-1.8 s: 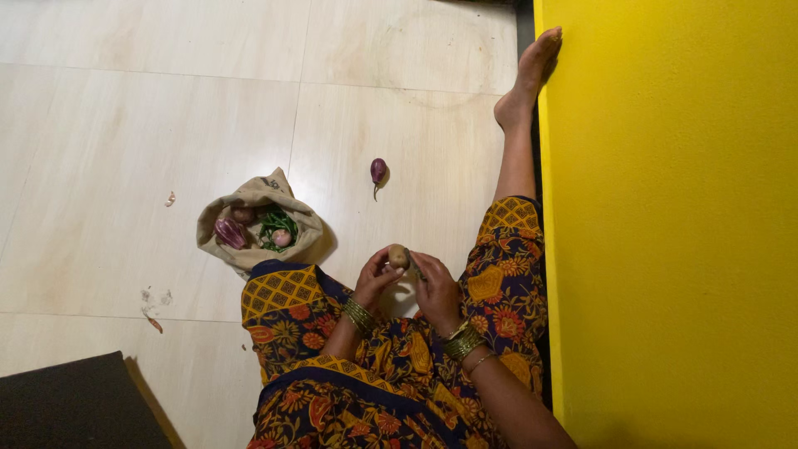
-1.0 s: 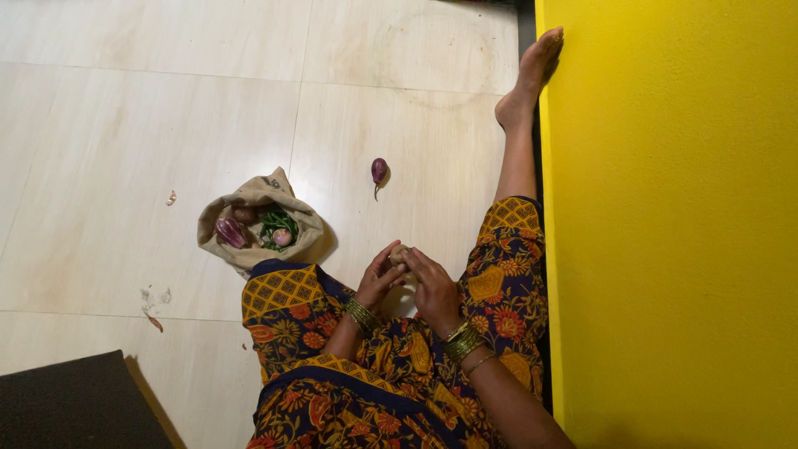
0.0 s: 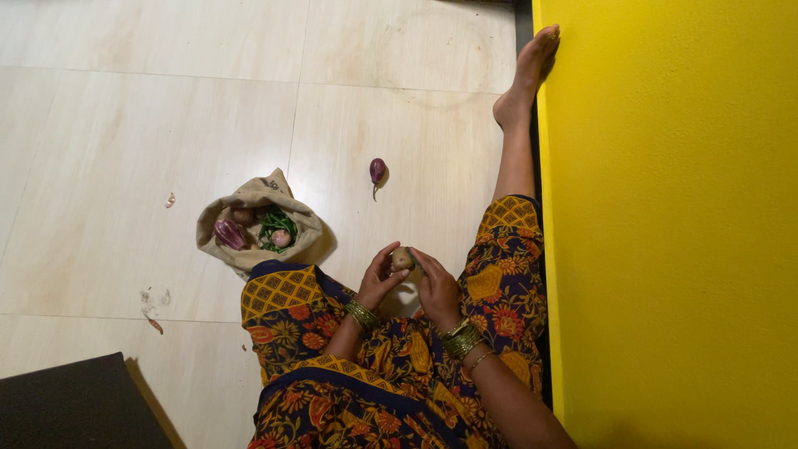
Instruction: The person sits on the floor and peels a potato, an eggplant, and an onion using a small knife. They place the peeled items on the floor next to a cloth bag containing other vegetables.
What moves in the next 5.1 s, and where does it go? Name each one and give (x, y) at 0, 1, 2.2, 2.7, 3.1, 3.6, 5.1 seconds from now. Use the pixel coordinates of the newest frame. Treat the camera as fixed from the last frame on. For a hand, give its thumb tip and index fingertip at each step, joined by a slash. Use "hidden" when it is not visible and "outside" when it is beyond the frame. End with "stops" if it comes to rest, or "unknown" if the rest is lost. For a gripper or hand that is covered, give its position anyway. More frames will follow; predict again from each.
small folded checkered cloth: (416, 263) (410, 266) (417, 262) (408, 264) (396, 269) (417, 266) (400, 274)
right hand: (427, 276)/(413, 248) (425, 279)/(406, 252) (424, 273)/(411, 248) (422, 276)/(406, 250) (421, 283)/(399, 261) (426, 275)/(419, 247) (417, 286)/(402, 270)

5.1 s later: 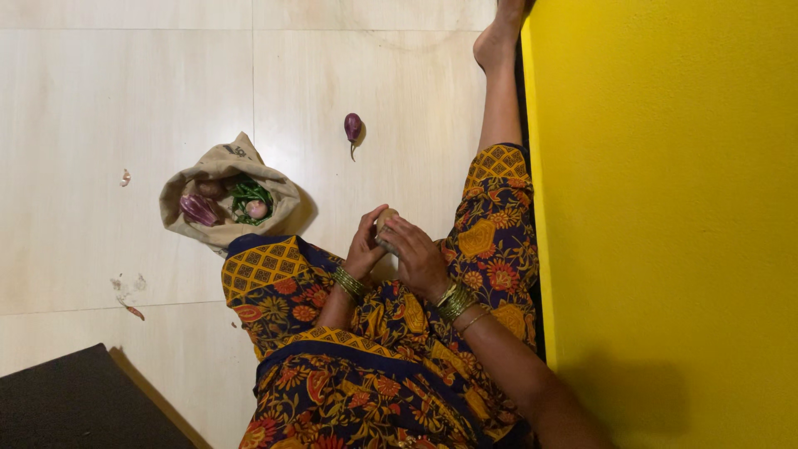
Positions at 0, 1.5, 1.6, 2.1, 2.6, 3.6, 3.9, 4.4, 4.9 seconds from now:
small folded checkered cloth: (384, 238) (405, 226) (402, 228) (400, 224) (395, 224) (392, 236) (400, 223) (380, 235) (388, 235)
left hand: (398, 244)/(386, 204) (395, 247)/(383, 207) (392, 242)/(378, 203) (395, 245)/(383, 207) (396, 246)/(386, 207) (392, 239)/(378, 203) (392, 240)/(378, 203) (390, 236)/(374, 204) (372, 220)/(375, 201)
right hand: (403, 248)/(386, 234) (423, 240)/(399, 212) (421, 239)/(396, 213) (418, 239)/(395, 211) (412, 237)/(392, 210) (412, 248)/(387, 224) (411, 239)/(394, 207) (398, 247)/(376, 230) (405, 240)/(384, 216)

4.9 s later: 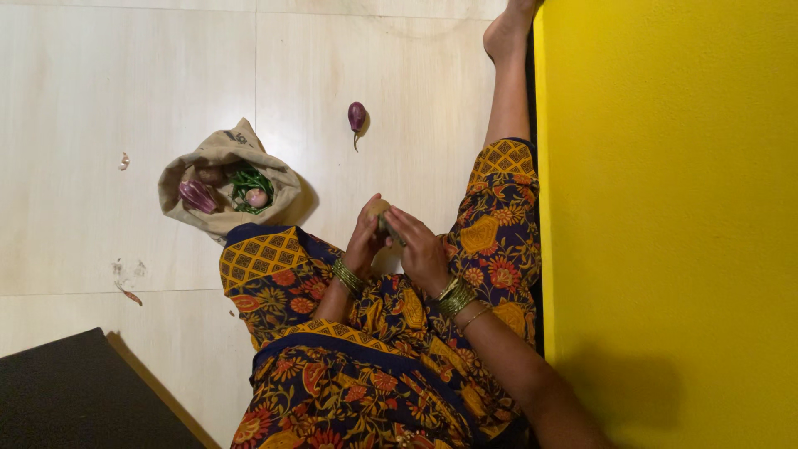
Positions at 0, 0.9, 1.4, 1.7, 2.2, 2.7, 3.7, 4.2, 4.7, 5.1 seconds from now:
brown potato: (383, 215) (376, 222) (375, 222) (372, 218) (370, 219) (372, 219) (368, 219) (367, 219) (368, 221) (372, 225)
left hand: (374, 214)/(377, 195) (352, 207)/(391, 213) (353, 206)/(391, 212) (348, 208)/(386, 209) (346, 209)/(383, 210) (348, 209)/(387, 212) (346, 204)/(385, 206) (345, 206)/(384, 208) (346, 206)/(384, 209) (355, 207)/(390, 213)
right hand: (407, 235)/(386, 210) (414, 236)/(392, 206) (410, 233)/(387, 207) (402, 243)/(376, 221) (399, 243)/(375, 222) (399, 243)/(375, 222) (400, 244)/(377, 220) stops

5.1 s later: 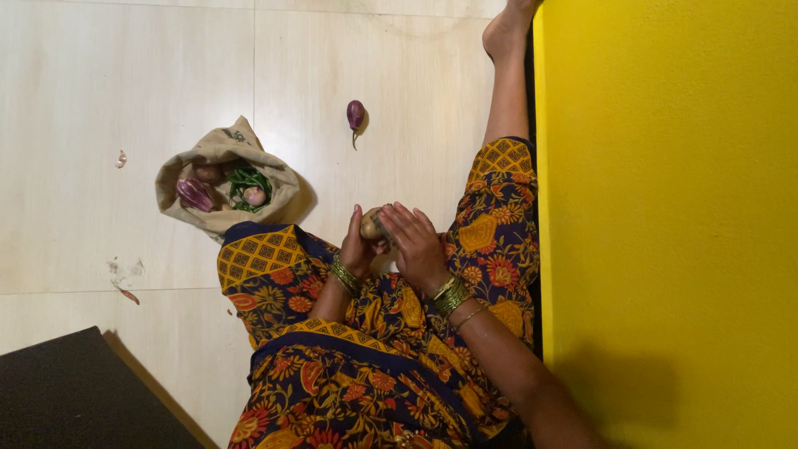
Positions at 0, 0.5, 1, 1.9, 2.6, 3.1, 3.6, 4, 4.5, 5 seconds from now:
small folded checkered cloth: (383, 226) (385, 224) (384, 222) (372, 227) (396, 214) (407, 212) (401, 221) (397, 223) (374, 212) (398, 217)
left hand: (356, 205)/(391, 212) (355, 205)/(388, 215) (356, 206)/(389, 218) (358, 203)/(391, 214) (348, 205)/(383, 211) (353, 206)/(387, 211) (359, 205)/(392, 213) (368, 207)/(399, 216) (364, 212)/(371, 197) (385, 220)/(390, 209)
right hand: (401, 240)/(381, 213) (404, 238)/(384, 212) (401, 238)/(384, 210) (389, 241)/(369, 219) (406, 226)/(395, 200) (408, 217)/(403, 209) (391, 229)/(397, 208) (393, 223)/(398, 204) (459, 194)/(415, 187) (398, 224)/(396, 212)

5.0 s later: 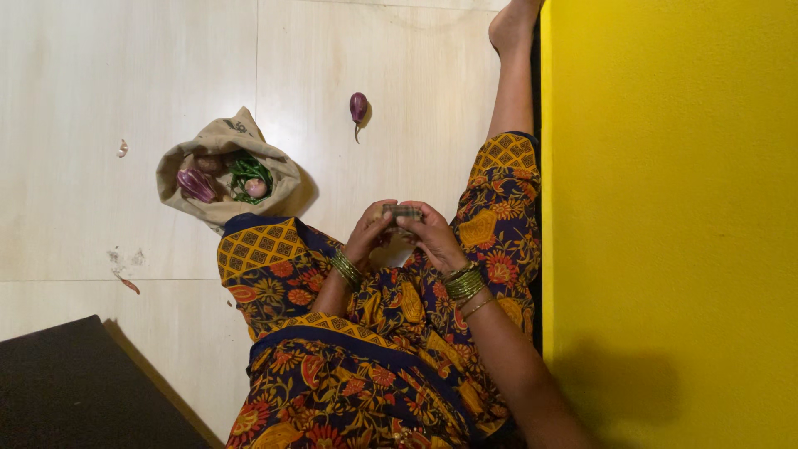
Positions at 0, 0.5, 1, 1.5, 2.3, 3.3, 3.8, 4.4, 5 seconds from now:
small folded checkered cloth: (401, 212) (387, 222) (374, 225) (374, 225) (396, 215) (396, 208) (394, 211) (396, 211) (402, 211)
left hand: (388, 214)/(393, 204) (359, 200)/(395, 204) (349, 203)/(383, 201) (358, 204)/(388, 205) (354, 198)/(383, 195) (371, 201)/(395, 212) (366, 201)/(393, 220) (370, 203)/(398, 211) (390, 215)/(390, 201)
right hand: (401, 219)/(399, 207) (407, 229)/(385, 215) (393, 232)/(370, 220) (390, 233)/(371, 222) (408, 225)/(390, 199) (406, 219)/(397, 196) (407, 226)/(394, 201) (409, 228)/(395, 197) (410, 221)/(401, 194)

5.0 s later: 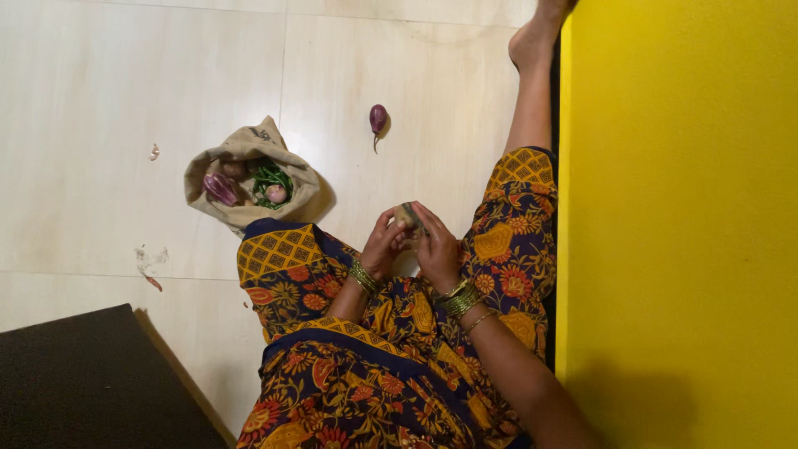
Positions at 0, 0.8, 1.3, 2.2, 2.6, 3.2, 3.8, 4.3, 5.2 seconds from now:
brown potato: (404, 217) (406, 210) (424, 173) stops
small folded checkered cloth: (415, 218) (423, 213) (446, 204) (444, 205) (443, 205) (442, 206) (441, 206) (415, 213) (397, 219)
beige cloth bag of vegetables: (252, 178) (252, 178) (252, 178) (255, 182) (295, 176) stops
striped purple eggplant: (221, 188) (221, 188) (221, 188) (221, 188) (221, 188) (221, 188) (257, 165) (382, 225) (377, 234)
left hand: (403, 222)/(404, 208) (414, 224)/(394, 195) (428, 189)/(422, 158) (328, 176)/(321, 150) (358, 182)/(363, 153) (315, 191)/(305, 180) (283, 173)/(252, 149) (376, 214)/(387, 206) (376, 211)/(398, 219)
right hand: (423, 229)/(415, 202) (428, 223)/(427, 201) (448, 213)/(449, 193) (448, 214)/(448, 195) (447, 215)/(446, 196) (448, 215)/(446, 196) (447, 214)/(444, 197) (425, 225)/(416, 201) (415, 233)/(395, 216)

